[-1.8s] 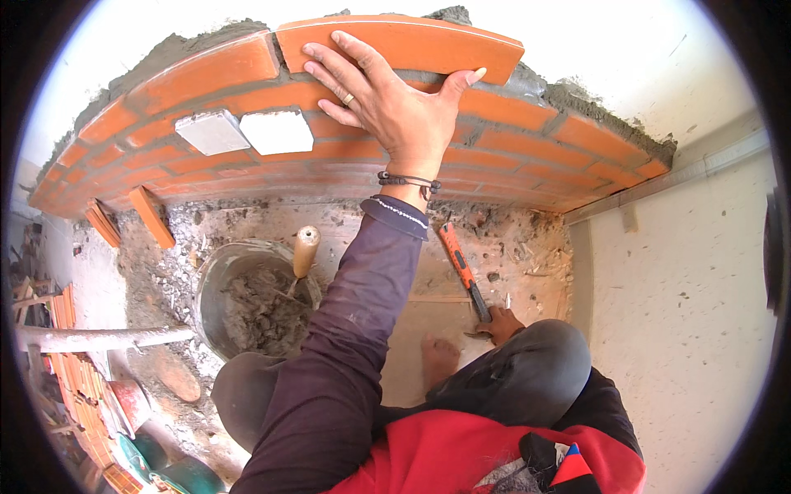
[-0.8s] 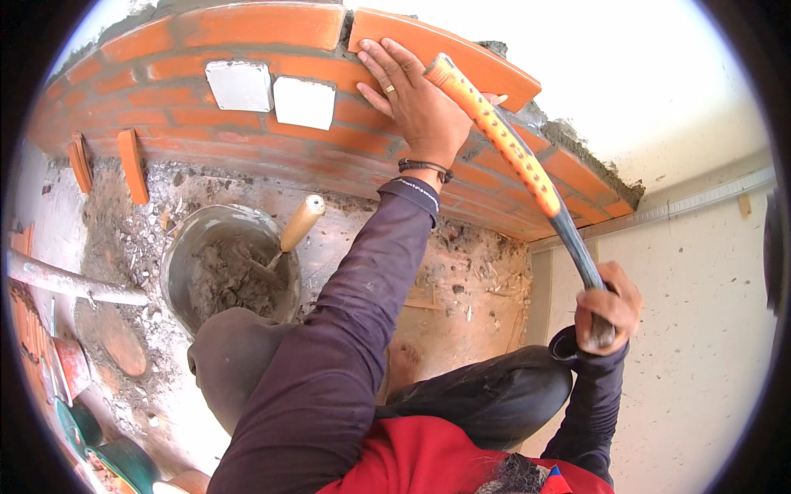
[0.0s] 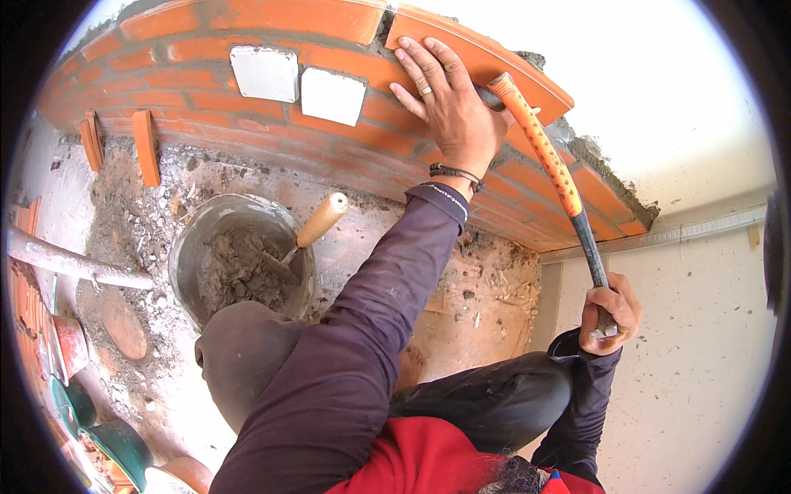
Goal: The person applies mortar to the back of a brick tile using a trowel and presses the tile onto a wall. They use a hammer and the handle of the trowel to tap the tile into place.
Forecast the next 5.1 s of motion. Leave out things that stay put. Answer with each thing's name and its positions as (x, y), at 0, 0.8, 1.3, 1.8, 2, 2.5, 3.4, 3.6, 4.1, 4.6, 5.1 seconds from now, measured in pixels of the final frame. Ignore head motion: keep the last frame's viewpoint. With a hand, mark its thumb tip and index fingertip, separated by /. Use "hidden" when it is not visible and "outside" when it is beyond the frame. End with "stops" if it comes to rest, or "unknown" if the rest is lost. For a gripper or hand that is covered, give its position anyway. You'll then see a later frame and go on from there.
claw hammer with orange and black handle: (576, 212) (655, 125) (648, 116) (643, 109) (640, 109) (645, 114) (674, 165) (656, 162) (670, 111) (630, 81) (617, 11)
left hand: (524, 107)/(429, 43) (533, 111)/(427, 45) (534, 109)/(433, 44) (534, 110)/(431, 46) (537, 112)/(429, 46) (540, 111)/(427, 43) (552, 126)/(477, 40) (549, 124)/(476, 39) (540, 120)/(456, 43) (538, 124)/(439, 60) (539, 120)/(439, 60)
right hand: (588, 298)/(592, 298) (717, 246)/(743, 226) (737, 206)/(753, 180) (734, 199)/(752, 172) (731, 199)/(749, 171) (737, 199)/(754, 170) (733, 259)/(755, 237) (726, 248)/(747, 224) (746, 203)/(741, 179) (725, 125)/(729, 93) unknown

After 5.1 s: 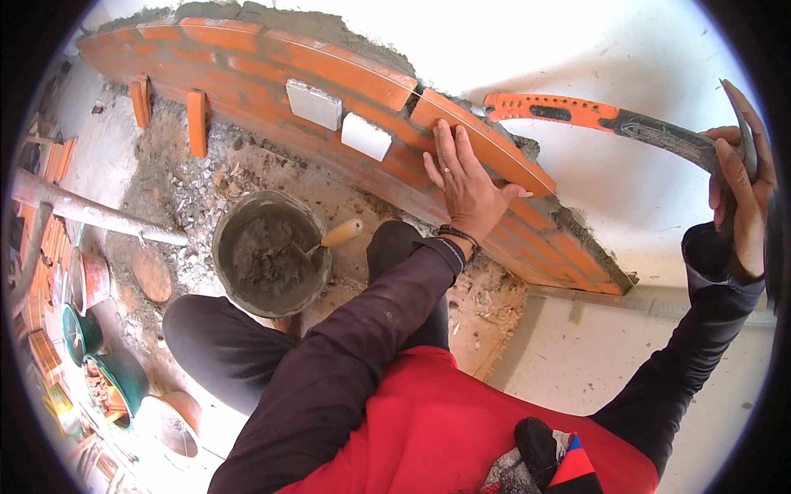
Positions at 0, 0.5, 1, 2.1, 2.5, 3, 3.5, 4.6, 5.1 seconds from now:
claw hammer with orange and black handle: (618, 121) (621, 119) (627, 117) (633, 151) (635, 148) (536, 277) (487, 323) hidden hidden
trowel with wooden handle: (319, 246) (319, 246) (319, 246) (319, 246) (319, 246) (319, 246) (319, 246) (319, 246) (292, 237)
long orange brick tile: (486, 140) (485, 141) (486, 140) (489, 144) (490, 145) (493, 157) stops
right hand: (715, 141)/(717, 90) (717, 123)/(715, 68) (714, 112)/(703, 60) (713, 147)/(709, 122) (716, 154)/(710, 137) unknown

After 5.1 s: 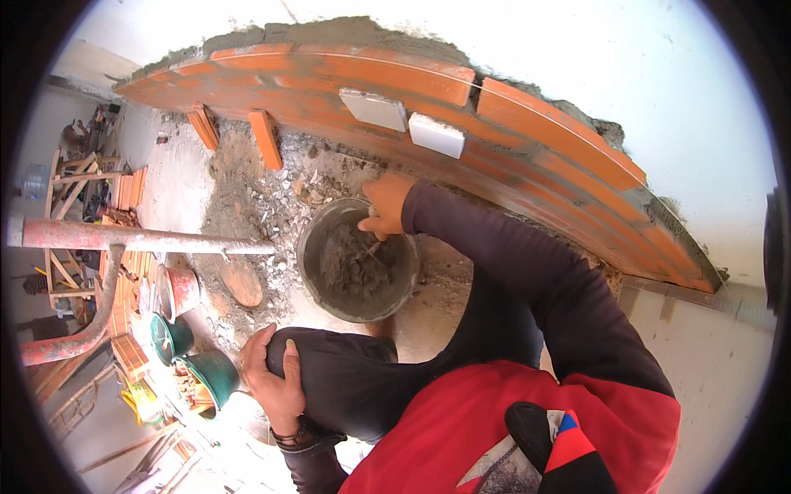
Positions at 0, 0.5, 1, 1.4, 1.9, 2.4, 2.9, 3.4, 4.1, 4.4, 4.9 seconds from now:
trowel with wooden handle: (374, 245) (414, 242) (485, 278) (450, 283) (493, 204) (503, 199) (552, 217) (561, 219) (571, 213) (574, 237) (446, 261)
left hand: (287, 348)/(271, 330) (333, 346)/(312, 316) (372, 358)/(349, 325) (382, 355)/(362, 326) (386, 339)/(370, 314) (381, 335)/(365, 310) (397, 335)/(379, 306) (414, 358)/(394, 314) (356, 348)/(358, 298) (334, 327)/(339, 287) (308, 250)/(293, 233)
right hand: (379, 223)/(377, 208) (449, 249)/(454, 243) (500, 278)/(499, 271) (467, 295)/(472, 297) (509, 218)/(503, 215) (518, 207)/(511, 211) (577, 233)/(568, 244) (568, 245)/(576, 245) (582, 231)/(579, 238) (574, 269)/(574, 264) (472, 273)/(460, 259)

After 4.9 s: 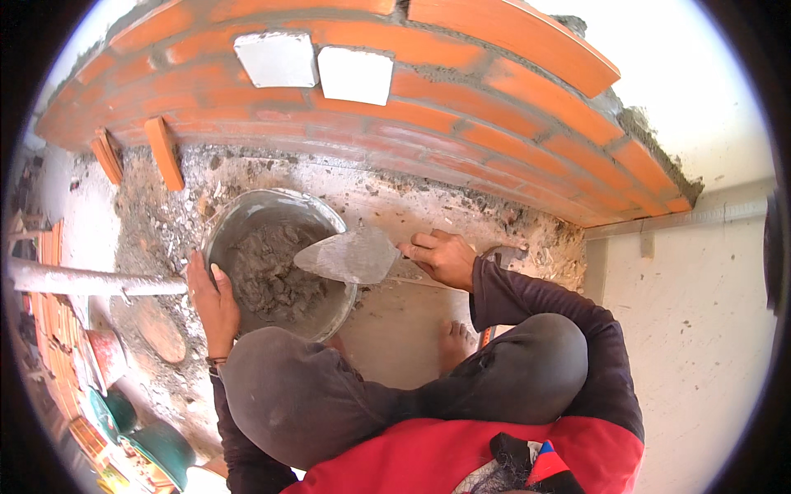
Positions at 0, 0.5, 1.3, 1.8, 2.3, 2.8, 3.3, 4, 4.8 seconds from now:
trowel with wooden handle: (388, 253) (546, 234) (678, 190) (673, 180) (671, 176) (671, 175) (675, 180) (669, 210) (543, 196)
long orange brick tile: (519, 33) (519, 33) (516, 34) (510, 31) (505, 34) stops
left hand: (215, 270)/(196, 254) (210, 239)/(186, 215) (504, 94)/(443, 9) (509, 97)/(456, 20) (515, 101)/(480, 21) (513, 101)/(481, 22) unknown
right hand: (422, 261)/(405, 246) (516, 261)/(518, 249) (670, 172)/(665, 157) (666, 164)/(660, 148) (664, 163)/(656, 146) (665, 162)/(657, 145) (668, 166)/(660, 148) (652, 203)/(648, 187) (537, 225)/(531, 233)

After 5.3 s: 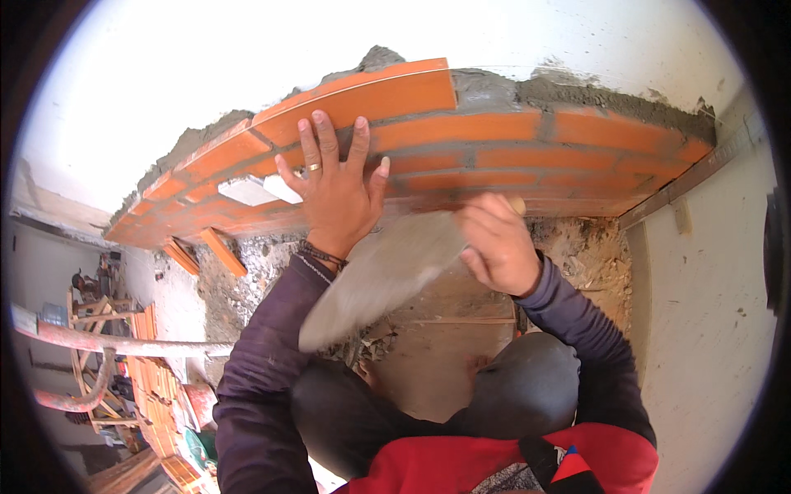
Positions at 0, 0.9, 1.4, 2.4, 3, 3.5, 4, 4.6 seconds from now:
trowel with wooden handle: (439, 241) (364, 257) (371, 248) (456, 242) (399, 245) (240, 387) (274, 464) (292, 458)
left hand: (384, 163)/(364, 120) (381, 166)/(364, 118) (394, 168)/(372, 116) (319, 214)/(309, 164) (313, 456)/(321, 444) outside outside outside
right hand: (452, 251)/(461, 238) (392, 242)/(384, 236) (400, 239)/(387, 229) (463, 275)/(468, 269) (420, 261)/(423, 257) (255, 389)/(243, 388) (273, 454)/(268, 453) (295, 452)/(290, 450)

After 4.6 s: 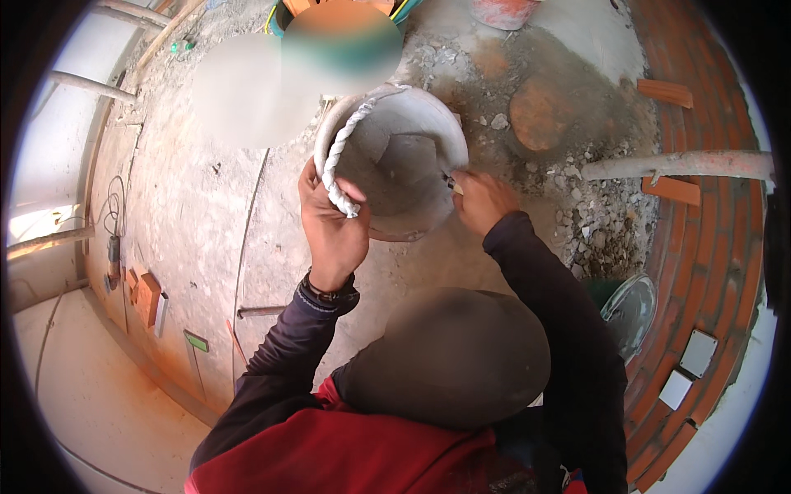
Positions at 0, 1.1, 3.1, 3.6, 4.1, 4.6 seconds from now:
trowel with wooden handle: (442, 175) (646, 303) outside outside outside (679, 470)
pale cement-dusted bucket with rope handle: (391, 161) (384, 144) stops
left hand: (359, 203)/(358, 199) (263, 160)/(222, 151) unknown
right hand: (461, 197)/(459, 179) (638, 341)/(651, 325) outside outside outside (667, 482)/(655, 487)

